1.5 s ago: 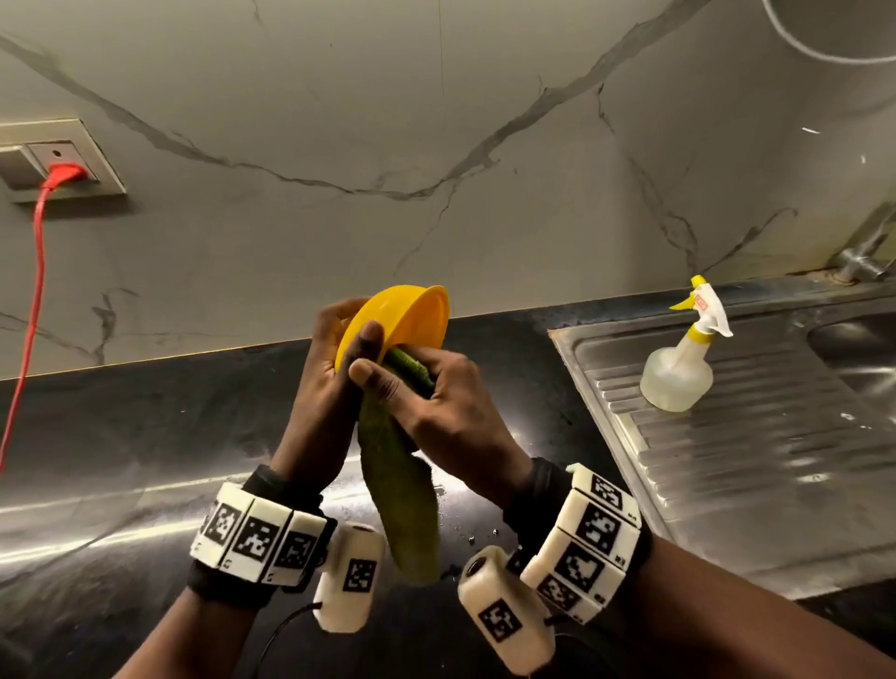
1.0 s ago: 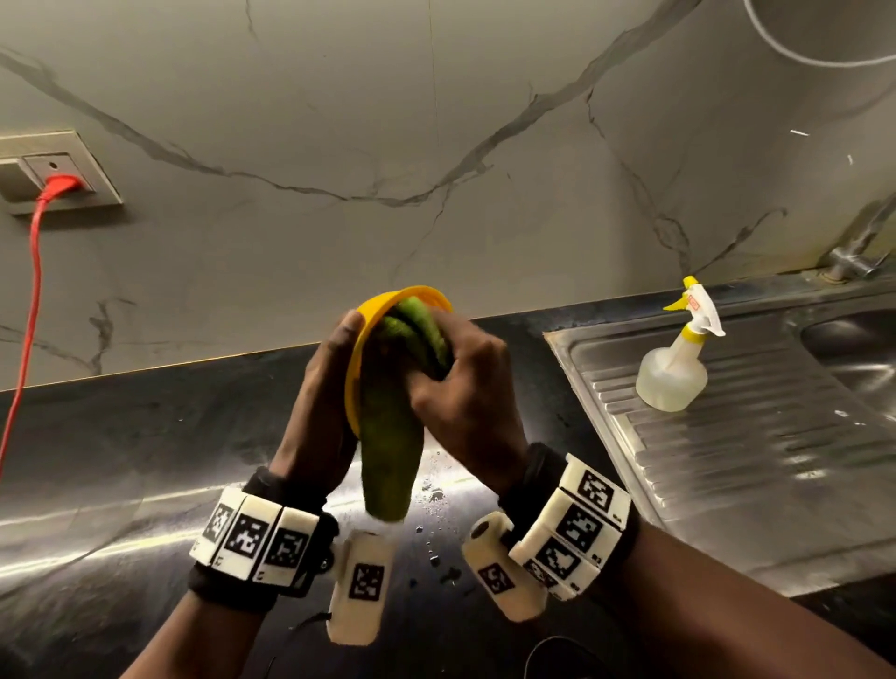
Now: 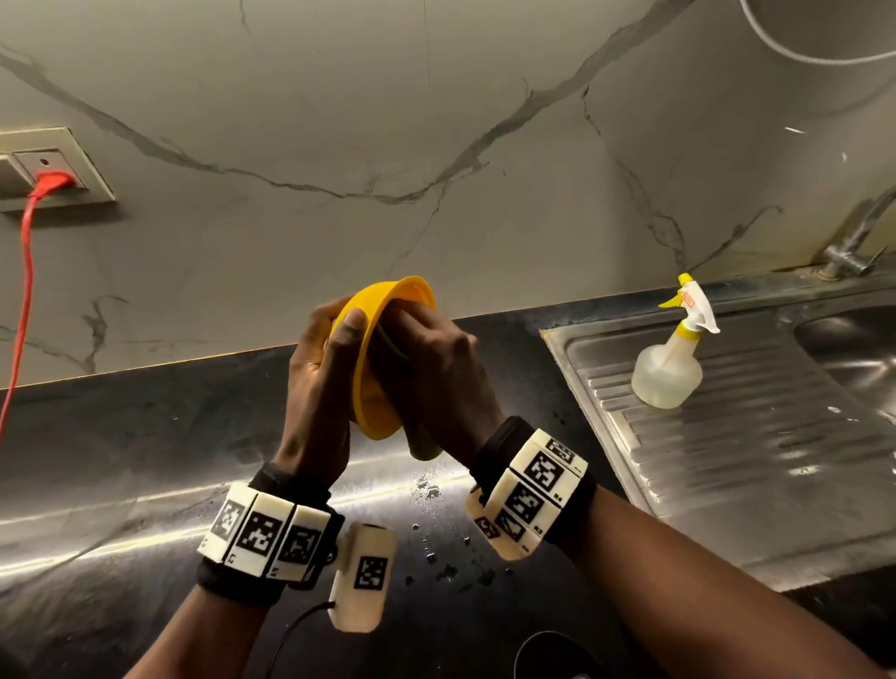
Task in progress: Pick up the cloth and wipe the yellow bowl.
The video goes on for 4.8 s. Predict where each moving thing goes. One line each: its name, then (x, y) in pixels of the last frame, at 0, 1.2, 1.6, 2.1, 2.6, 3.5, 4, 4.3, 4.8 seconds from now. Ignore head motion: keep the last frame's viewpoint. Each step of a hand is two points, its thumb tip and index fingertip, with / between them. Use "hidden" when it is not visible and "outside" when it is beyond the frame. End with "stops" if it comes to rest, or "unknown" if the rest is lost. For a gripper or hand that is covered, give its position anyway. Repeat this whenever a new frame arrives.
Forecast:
yellow bowl: (381, 350) (374, 343) (369, 334) (375, 337) (382, 325) (387, 326) (382, 330) (370, 335) (397, 337)
green cloth: (413, 427) (402, 433) (372, 447) (393, 396) (391, 408) (395, 399) (400, 426) (391, 432) (404, 438)
left hand: (354, 319)/(369, 298) (362, 314)/(368, 294) (334, 322)/(348, 287) (355, 322)/(377, 310) (362, 340)/(358, 311) (351, 298)/(380, 297) (368, 332)/(366, 288) (362, 318)/(368, 287) (379, 319)/(403, 305)
right hand: (369, 336)/(380, 337) (370, 350)/(359, 319) (354, 363)/(332, 344) (381, 422)/(349, 376) (361, 422)/(353, 337) (358, 424)/(349, 353) (368, 370)/(363, 326) (342, 394)/(340, 344) (360, 374)/(356, 355)

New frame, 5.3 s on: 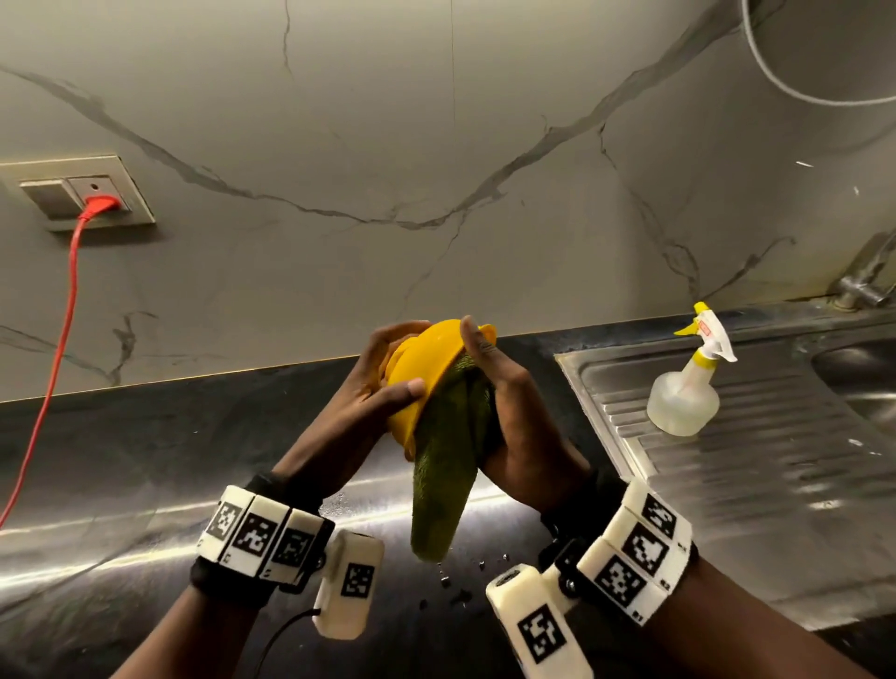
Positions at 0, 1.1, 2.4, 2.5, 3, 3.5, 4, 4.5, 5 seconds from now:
yellow bowl: (424, 367) (425, 362) (427, 393) (420, 385) (417, 351) (406, 364) (403, 375) (419, 349) (419, 359)
green cloth: (448, 445) (459, 428) (484, 445) (479, 450) (437, 449) (446, 457) (434, 381) (404, 383) (467, 408)
left hand: (425, 376)/(425, 327) (436, 382)/(422, 318) (418, 349)/(423, 335) (425, 349)/(413, 327) (412, 363)/(405, 316) (398, 354)/(395, 318) (413, 369)/(404, 329) (389, 344)/(387, 322) (403, 338)/(393, 295)
right hand: (471, 327)/(421, 347) (484, 303)/(439, 328) (407, 357)/(407, 343) (403, 355)/(405, 340) (419, 398)/(387, 382) (401, 403)/(393, 387) (433, 353)/(426, 328) (411, 375)/(389, 338) (419, 351)/(406, 334)

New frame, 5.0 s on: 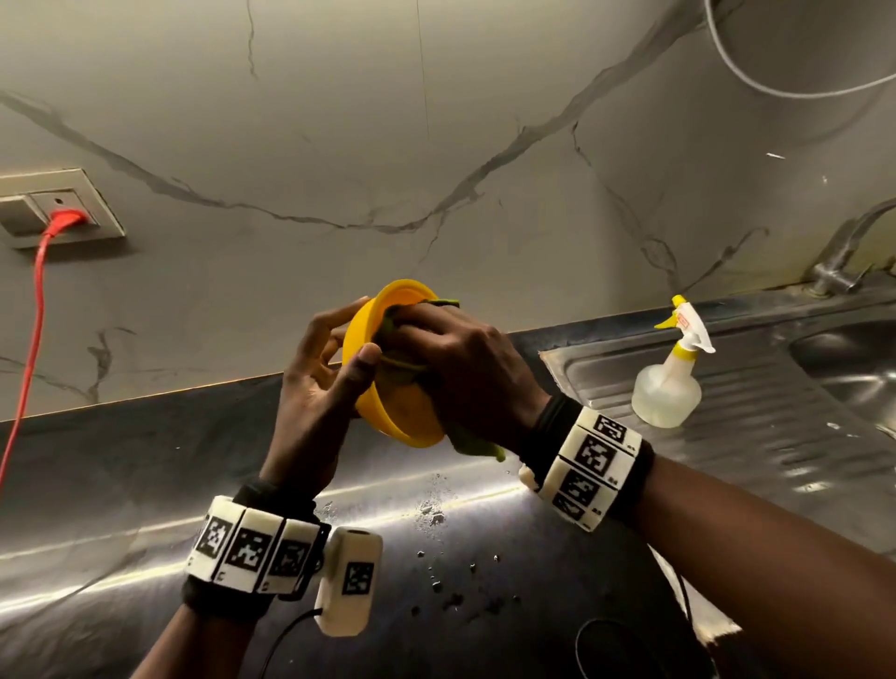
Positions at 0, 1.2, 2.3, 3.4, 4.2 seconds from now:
yellow bowl: (395, 367) (407, 360) (415, 408) (408, 386) (409, 388)
green cloth: (448, 413) (428, 476) (467, 494) (420, 428) (416, 482)
left hand: (375, 347)/(367, 303) (418, 421)/(382, 326) (435, 479)/(418, 345) (388, 356)/(411, 348) (368, 337)/(390, 344)
right hand: (397, 358)/(384, 341) (397, 401)/(385, 383) (433, 346)/(399, 368) (414, 394)/(391, 347) (416, 480)/(402, 438)

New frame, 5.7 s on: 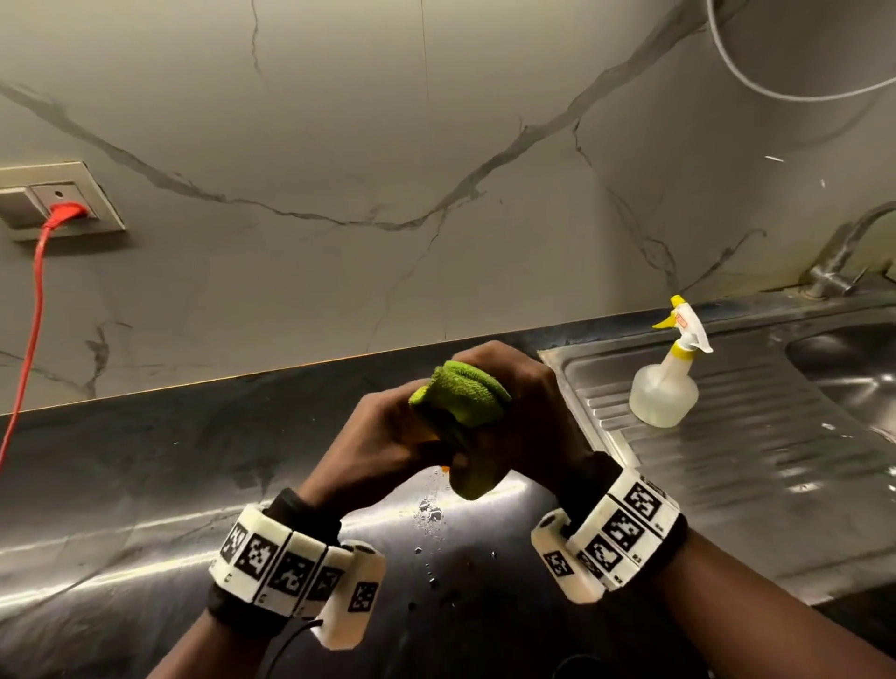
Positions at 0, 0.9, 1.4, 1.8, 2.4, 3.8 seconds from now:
yellow bowl: (427, 413) (406, 415) (416, 427) (419, 411) stops
green cloth: (465, 413) (456, 398) (451, 409) (487, 388) stops
left hand: (465, 454)/(470, 399) (455, 444)/(439, 401) (462, 441)/(460, 399) (436, 448)/(412, 398) (442, 449)/(420, 405) (462, 458)/(449, 394)
right hand: (445, 400)/(451, 367) (444, 375)/(450, 345) (443, 383)/(445, 358) (499, 359)/(481, 344) (502, 362)/(486, 346) (491, 344)/(496, 340)

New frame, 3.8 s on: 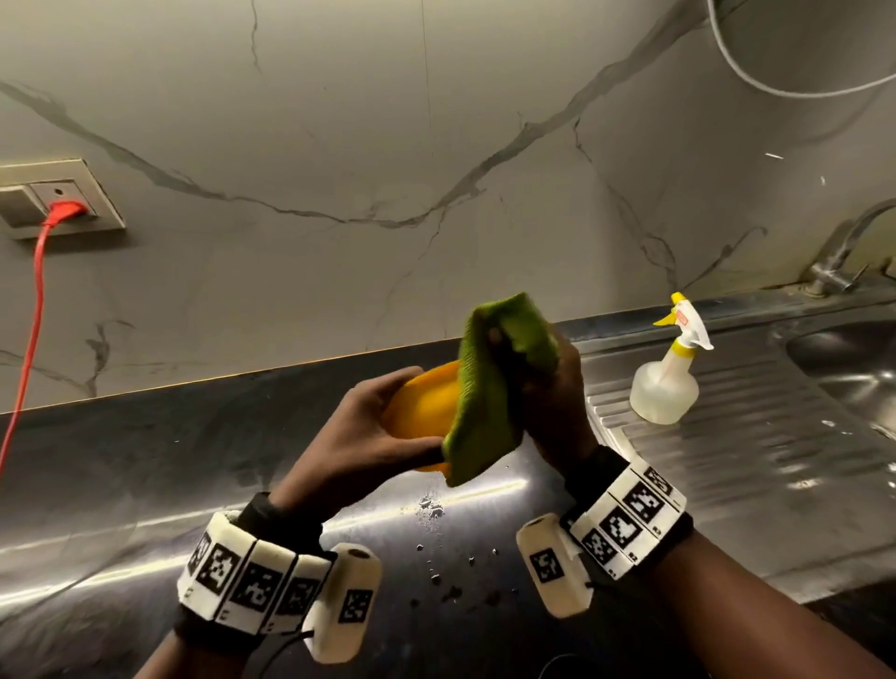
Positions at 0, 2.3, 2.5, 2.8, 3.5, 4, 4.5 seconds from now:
yellow bowl: (427, 409) hidden (457, 373) (422, 398) (420, 411) (443, 403) (431, 410)
green cloth: (493, 381) hidden (547, 353) (474, 378) (465, 392) (505, 368) (497, 381)

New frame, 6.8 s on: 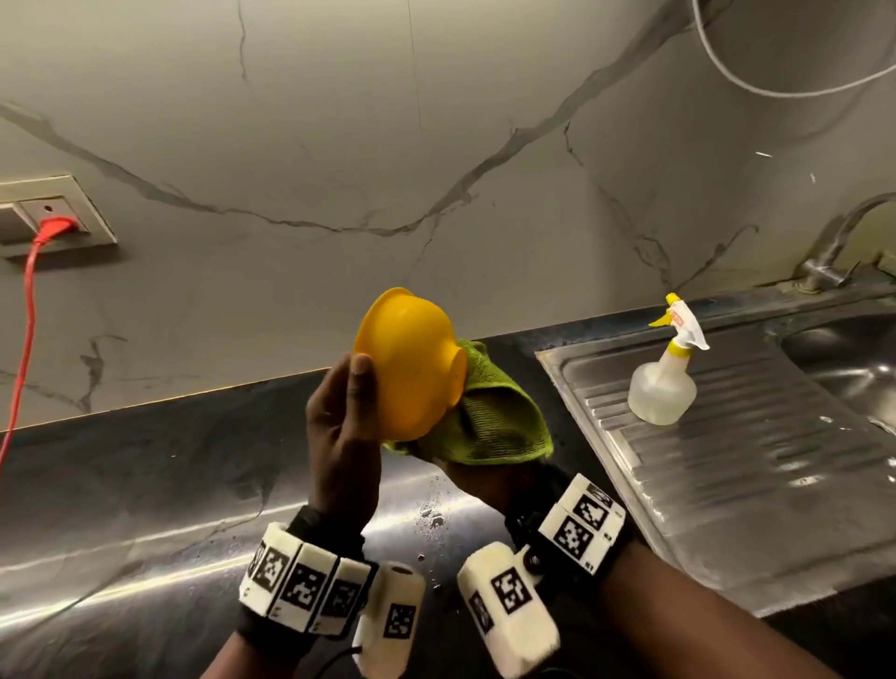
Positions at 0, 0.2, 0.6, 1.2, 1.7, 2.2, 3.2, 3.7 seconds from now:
yellow bowl: hidden (435, 352) (426, 341) (390, 373) (396, 386) (404, 405) (427, 431) (416, 419)
green cloth: hidden (533, 367) (494, 377) (439, 445) (432, 426) (448, 521) (455, 499) (455, 510)

